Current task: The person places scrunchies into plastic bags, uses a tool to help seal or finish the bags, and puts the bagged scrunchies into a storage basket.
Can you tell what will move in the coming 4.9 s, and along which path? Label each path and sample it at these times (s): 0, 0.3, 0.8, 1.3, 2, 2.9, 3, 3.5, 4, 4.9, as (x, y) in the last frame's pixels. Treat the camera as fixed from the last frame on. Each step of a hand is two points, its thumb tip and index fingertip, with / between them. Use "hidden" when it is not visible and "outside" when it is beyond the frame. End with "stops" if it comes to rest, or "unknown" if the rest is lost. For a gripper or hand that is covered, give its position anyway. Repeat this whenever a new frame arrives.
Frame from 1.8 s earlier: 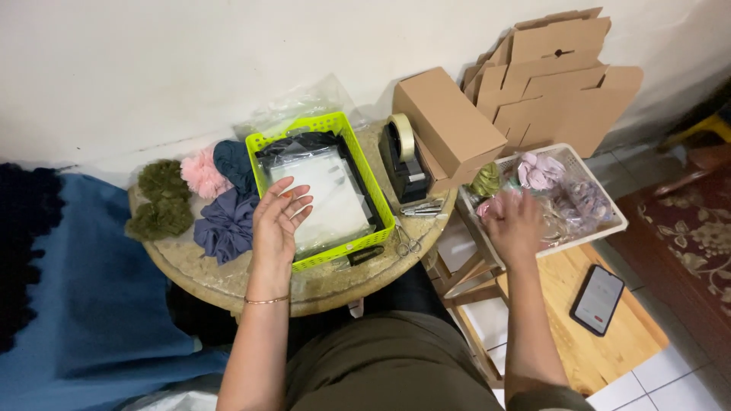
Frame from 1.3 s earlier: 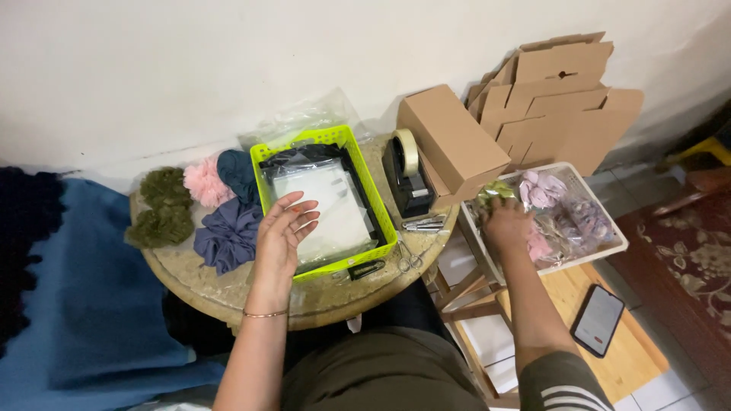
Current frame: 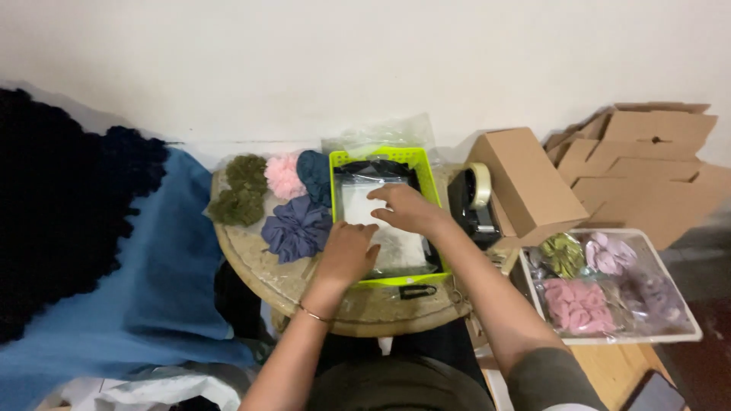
clear plastic bag: (380, 223) (380, 223) (380, 223) (377, 221) (379, 220) (377, 215) (376, 214) (377, 214) (381, 187) (378, 222)
left hand: (380, 248)/(378, 229) (377, 253)/(369, 237) (379, 256)/(367, 246) (378, 252)/(372, 234) (380, 250)/(373, 233) (379, 253)/(373, 237) (379, 251)/(373, 236) (379, 251)/(373, 235) (386, 250)/(369, 252) (311, 254)/(309, 218)
right hand: (373, 211)/(368, 199) (362, 228)/(363, 204) (359, 223)/(361, 205) (373, 216)/(368, 206) (380, 213)/(373, 205) (379, 213)/(376, 201) (380, 213)/(376, 200) (380, 212)/(375, 199) (400, 172)/(397, 161) (388, 208)/(386, 207)

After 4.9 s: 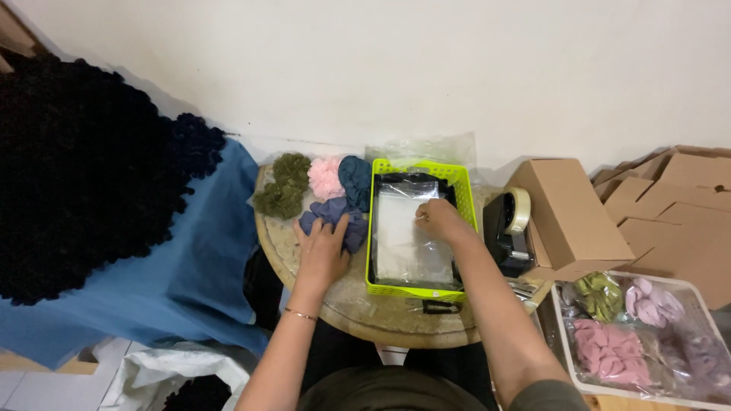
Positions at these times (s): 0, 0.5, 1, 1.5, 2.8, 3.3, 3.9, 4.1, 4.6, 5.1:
clear plastic bag: (409, 233) (410, 233) (410, 233) (409, 233) (429, 234) stops
slate-blue scrunchie: (335, 224) (332, 204) (336, 204) (354, 210) (397, 220) (398, 222) (402, 224) stops
black thread snips: (440, 307) (440, 307) (440, 307) (440, 307) (440, 307) (440, 307) (436, 313) (438, 318) (469, 319) (456, 248)
left hand: (343, 253)/(346, 219) (334, 223)/(324, 186) (319, 220)/(323, 180) (332, 207)/(348, 214) (402, 226)/(403, 202) (399, 226)/(401, 207) (405, 230)/(404, 207) (409, 234)/(406, 203) (410, 233)/(405, 207) (412, 239)/(409, 206)
right hand: (421, 221)/(419, 220) (420, 222)/(417, 221) (420, 222)/(417, 218) (419, 223)/(418, 217) (488, 213)/(486, 200) (484, 312)/(475, 307) (433, 322)/(436, 303) (433, 322)/(439, 313) (471, 326)/(466, 321) (470, 245)/(445, 235)

